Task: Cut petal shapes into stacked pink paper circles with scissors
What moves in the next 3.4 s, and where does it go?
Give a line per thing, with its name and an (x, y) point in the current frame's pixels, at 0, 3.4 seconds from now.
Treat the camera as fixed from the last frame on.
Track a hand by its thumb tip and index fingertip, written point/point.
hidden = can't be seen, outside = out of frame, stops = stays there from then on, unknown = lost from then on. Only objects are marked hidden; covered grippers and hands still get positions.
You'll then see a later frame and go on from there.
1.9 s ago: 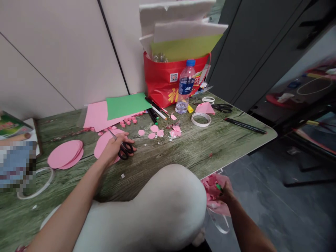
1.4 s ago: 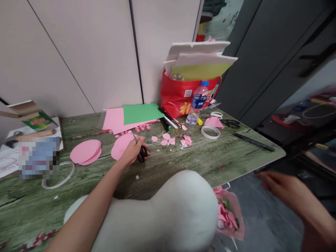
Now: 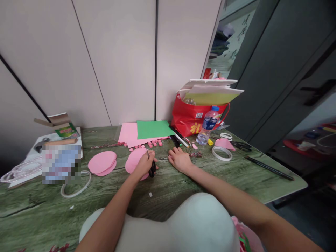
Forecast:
black-handled scissors: (152, 165) (156, 197)
left hand: (156, 153)/(157, 154) (154, 167)/(171, 160)
right hand: (169, 157)/(171, 156) (156, 196)/(156, 190)

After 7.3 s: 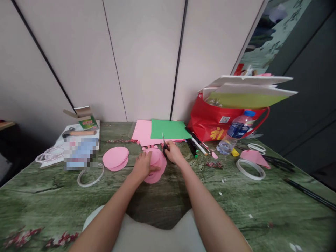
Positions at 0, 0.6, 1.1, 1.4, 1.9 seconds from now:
black-handled scissors: (165, 146) (171, 142) (152, 141) (150, 133) (154, 146)
left hand: (158, 170)/(154, 156) (160, 176)/(157, 162) stops
right hand: (166, 150)/(164, 145) (169, 145)/(168, 141) (152, 141)/(153, 137) (151, 136)/(152, 132) (159, 150)/(151, 147)

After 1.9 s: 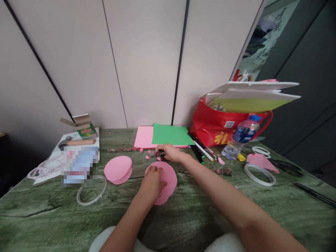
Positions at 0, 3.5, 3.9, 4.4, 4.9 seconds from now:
black-handled scissors: (159, 153) (176, 155) (184, 155) (171, 165) (172, 180)
pink paper circles held as one: hidden (146, 151) (168, 160) (143, 150) (156, 154)
left hand: (164, 183)/(164, 172) (142, 154)/(142, 153) (171, 170)/(167, 166) (153, 155)/(150, 156) (166, 162)/(162, 161)
right hand: (165, 157)/(156, 155) (170, 158)/(170, 152) (177, 156)/(177, 150) (162, 167)/(163, 163) (163, 189)/(164, 173)

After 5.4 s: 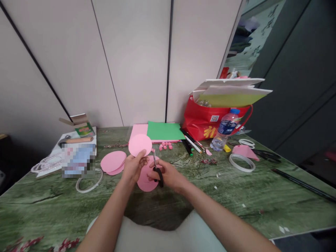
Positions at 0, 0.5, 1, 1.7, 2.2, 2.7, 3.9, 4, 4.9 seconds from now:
black-handled scissors: (157, 170) (170, 158) (166, 160) (166, 157) (169, 159) (161, 158) (170, 164) (170, 164) (161, 163)
pink paper circles held as one: (140, 146) (148, 148) (154, 148) (153, 146) (133, 143) (144, 148) (158, 158) (159, 160) (144, 149)
left hand: (149, 151)/(147, 151) (155, 154)/(153, 154) (156, 152)/(154, 155) (157, 151)/(157, 154) (135, 148)/(133, 150) (149, 151)/(150, 158) (159, 164)/(159, 171) (159, 162)/(160, 170) (149, 150)/(151, 161)
right hand: (148, 172)/(151, 167) (160, 156)/(166, 153) (158, 158)/(162, 158) (157, 154)/(160, 153) (163, 160)/(166, 156) (153, 155)/(158, 155) (160, 167)/(165, 166) (160, 165)/(165, 166) (152, 167)/(155, 162)

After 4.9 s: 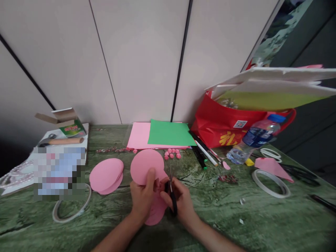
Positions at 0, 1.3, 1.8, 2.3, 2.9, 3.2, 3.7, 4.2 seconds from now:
black-handled scissors: (171, 190) (231, 195) (175, 183) (178, 234) (166, 185) (169, 190) (170, 195) (175, 188)
pink paper circles held as one: (147, 167) (157, 161) (151, 161) (150, 161) (143, 159) (143, 159) (151, 164) (150, 163)
left hand: (155, 169)/(157, 186) (165, 169)/(169, 191) (159, 165)/(158, 172) (157, 166)/(156, 173) (152, 164)/(151, 168) (154, 165)/(152, 172) (160, 168)/(158, 177) (158, 168)/(156, 178)
right hand: (158, 196)/(162, 186) (213, 179)/(208, 180) (165, 178)/(166, 175) (170, 209)/(163, 214) (154, 194)/(158, 183) (156, 206)/(160, 190) (159, 207)/(160, 193) (162, 191)/(163, 185)

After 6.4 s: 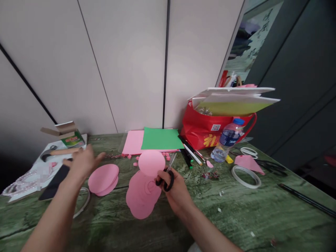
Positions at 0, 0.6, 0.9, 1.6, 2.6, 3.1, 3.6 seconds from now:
black-handled scissors: (168, 175) (163, 172) (150, 175) (156, 187) (155, 186) (156, 185) (157, 185)
pink paper circles held as one: (152, 162) (145, 163) (123, 161) (137, 162) (137, 166) stops
left hand: (107, 151)/(101, 149) (150, 167)/(151, 174) (134, 164)/(134, 166) (146, 167)/(144, 172) (145, 167)/(144, 172) (146, 167)/(144, 174) (150, 168)/(149, 174)
right hand: (159, 171)/(161, 171) (153, 170)/(157, 169) (136, 180)/(144, 171) (143, 196)/(146, 185) (143, 193)/(147, 187) (142, 188)/(147, 188) (143, 189)/(150, 188)

